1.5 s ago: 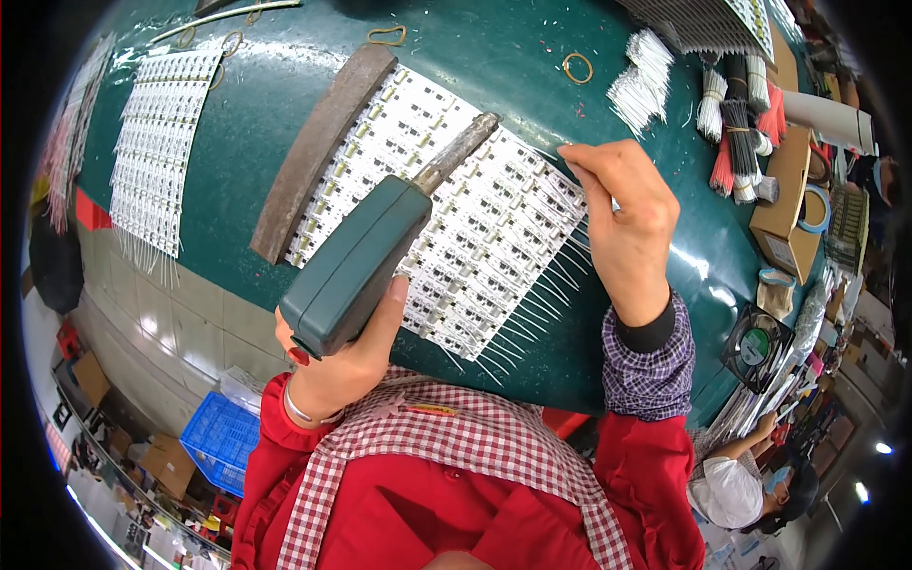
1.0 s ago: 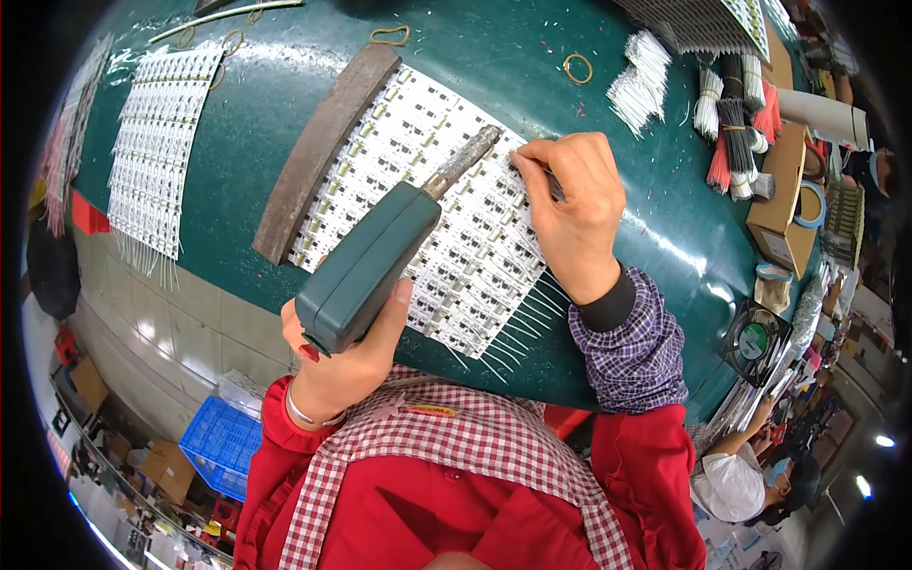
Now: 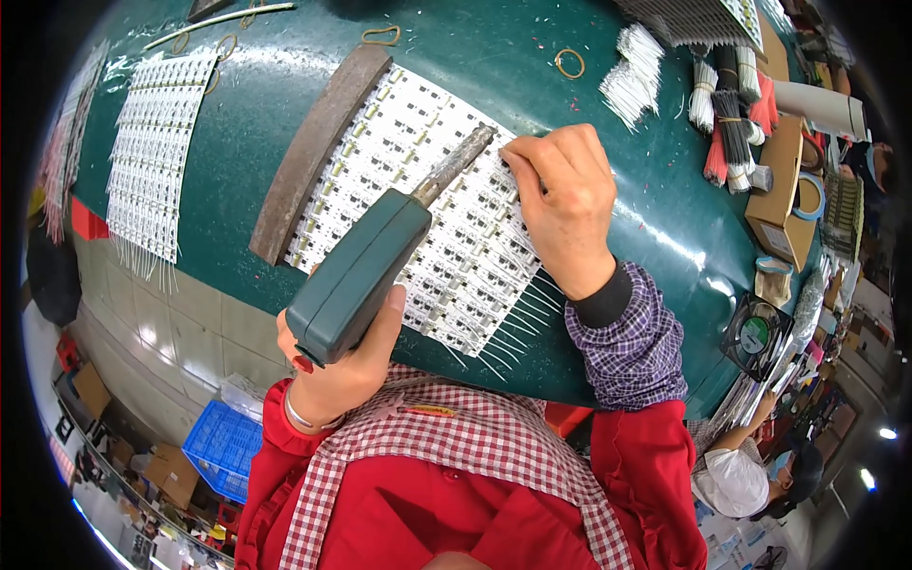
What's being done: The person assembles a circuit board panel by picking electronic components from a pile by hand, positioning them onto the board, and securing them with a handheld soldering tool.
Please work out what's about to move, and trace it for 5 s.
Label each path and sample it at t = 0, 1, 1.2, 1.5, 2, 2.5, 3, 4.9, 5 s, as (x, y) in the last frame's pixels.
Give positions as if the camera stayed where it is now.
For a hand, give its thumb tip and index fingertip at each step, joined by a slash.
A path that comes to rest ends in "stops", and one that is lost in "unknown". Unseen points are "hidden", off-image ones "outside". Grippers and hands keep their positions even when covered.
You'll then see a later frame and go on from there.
dark green soldering gun: (375, 261) (343, 245) (63, 248) (203, 101) (254, 212) (343, 257) (379, 262) (370, 271) (366, 271)
small bunch of white wires: hidden hidden hidden hidden (614, 104) (511, 157) (505, 157) (498, 161) (499, 161)
left hand: (395, 297)/(395, 286) (355, 284)/(350, 262) (230, 124)/(192, 79) (266, 142)/(234, 111) (306, 251)/(273, 209) (374, 298)/(346, 251) (403, 300)/(388, 283) (394, 307)/(383, 286) (391, 310)/(383, 292)
right hand: (512, 159)/(517, 156) (517, 157)/(519, 157) (516, 159)/(520, 157) (591, 133)/(599, 126) (619, 116)/(628, 110) (534, 173)/(528, 160) (529, 173)/(521, 158) (518, 182)/(510, 166) (519, 181)/(509, 165)

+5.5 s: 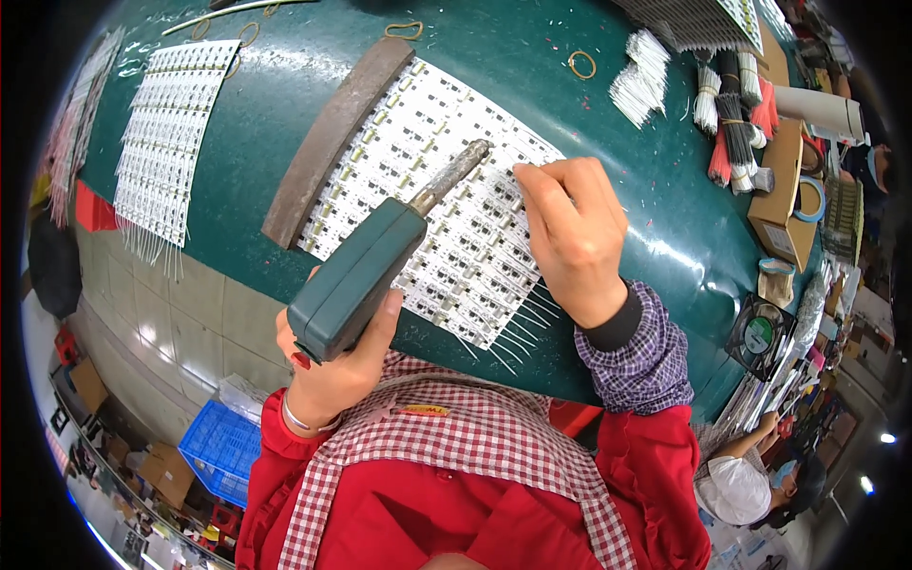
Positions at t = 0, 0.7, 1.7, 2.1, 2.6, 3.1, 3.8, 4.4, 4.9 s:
dark green soldering gun: (372, 264) (393, 265) (381, 270) (389, 267) (361, 269) (341, 264) (364, 273) (381, 274) (368, 282)
small bunch of white wires: hidden hidden hidden hidden hidden (620, 99) (508, 178) stops
left hand: (392, 299)/(384, 282) (400, 301)/(392, 281) (394, 308)/(387, 290) (396, 304)/(390, 290) (391, 307)/(377, 286) (372, 296)/(352, 277) (386, 305)/(373, 287) (394, 309)/(385, 290) (388, 314)/(379, 297)
right hand: (534, 194)/(525, 172) (524, 180)/(516, 166) (512, 189)/(512, 178) (514, 187)/(510, 176) (526, 176)/(529, 170) (620, 109)/(628, 106) (527, 190)/(521, 180) stops

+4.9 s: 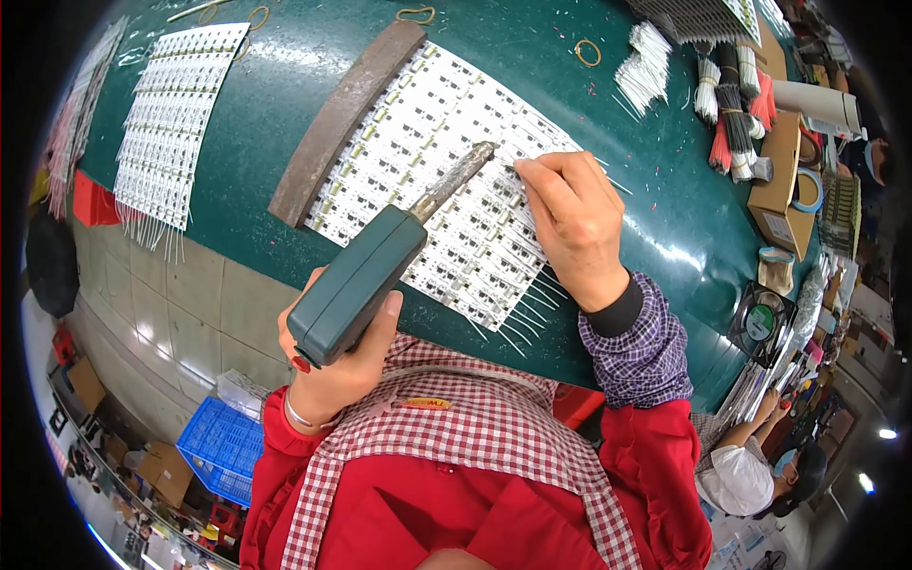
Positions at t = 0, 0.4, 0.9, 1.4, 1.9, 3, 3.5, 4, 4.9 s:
small bunch of white wires: (510, 165) (529, 176) (508, 173) (505, 174) (514, 184) (509, 182) (502, 185) stops
right hand: (532, 182)/(524, 167) (548, 200)/(542, 178) (525, 199)/(522, 178) (524, 201)/(518, 177) (541, 210)/(532, 186) (534, 209)/(522, 183) (522, 207)/(516, 190) stops

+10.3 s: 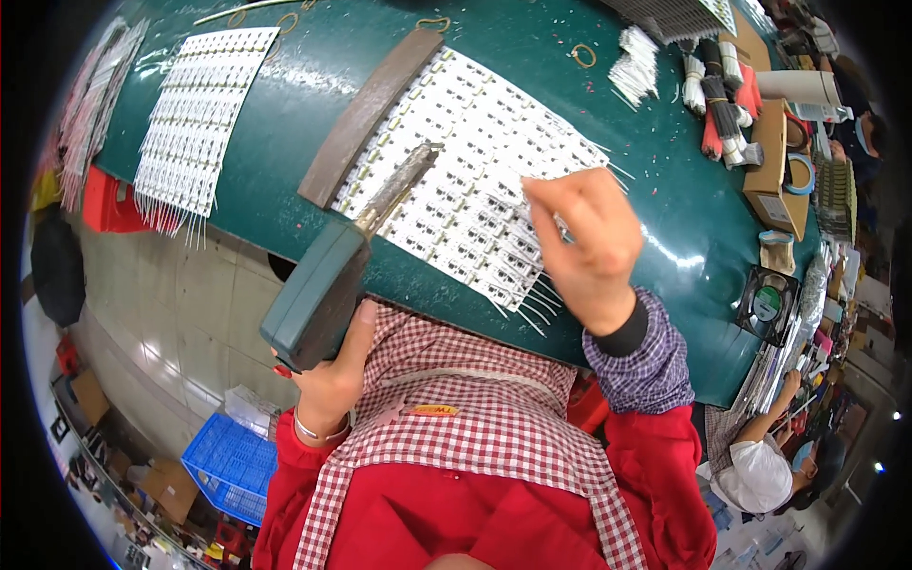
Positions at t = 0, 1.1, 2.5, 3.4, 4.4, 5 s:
dark green soldering gun: (329, 278) (365, 299) (365, 309) stops
small bunch of white wires: (520, 180) hidden (487, 205) hidden (481, 211) (479, 209)
left hand: (365, 309)/(345, 274) (381, 325)/(374, 303) (383, 332)/(373, 309) stops

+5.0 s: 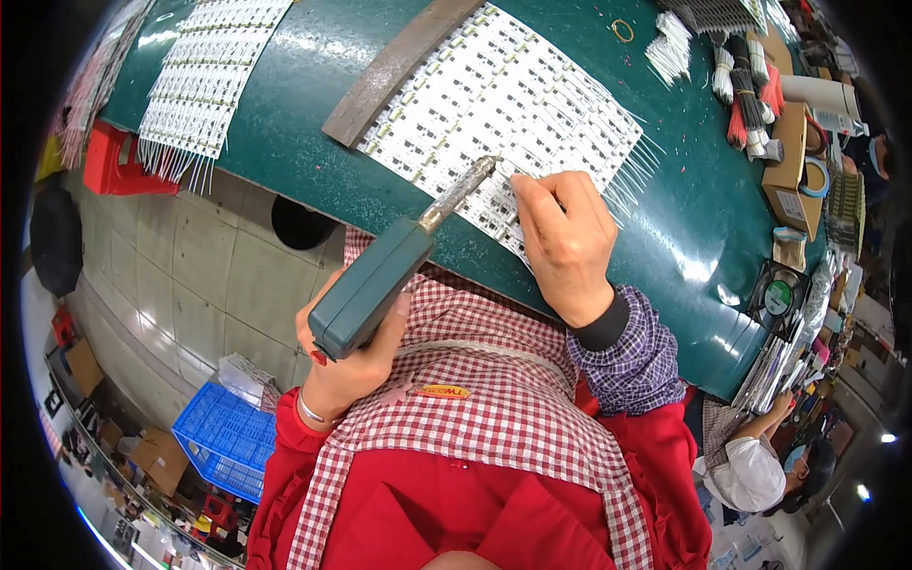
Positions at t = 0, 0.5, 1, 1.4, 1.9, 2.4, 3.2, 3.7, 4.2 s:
dark green soldering gun: (383, 274) (369, 274) (380, 277) (390, 272) (365, 282) (382, 281) (391, 279) (376, 287) (381, 291)
left hand: (401, 301)/(393, 276) (394, 304)/(384, 280) (396, 304)/(387, 284) (401, 302)/(392, 280) (390, 309)/(380, 287) (397, 311)/(388, 294) (402, 310)/(396, 294) (396, 315)/(387, 295) (395, 319)/(386, 299)
right hand: (526, 195)/(519, 180) (543, 216)/(534, 195) (525, 200)/(511, 185) (527, 201)/(510, 183) (532, 207)/(520, 191) (517, 205)/(509, 193) stops

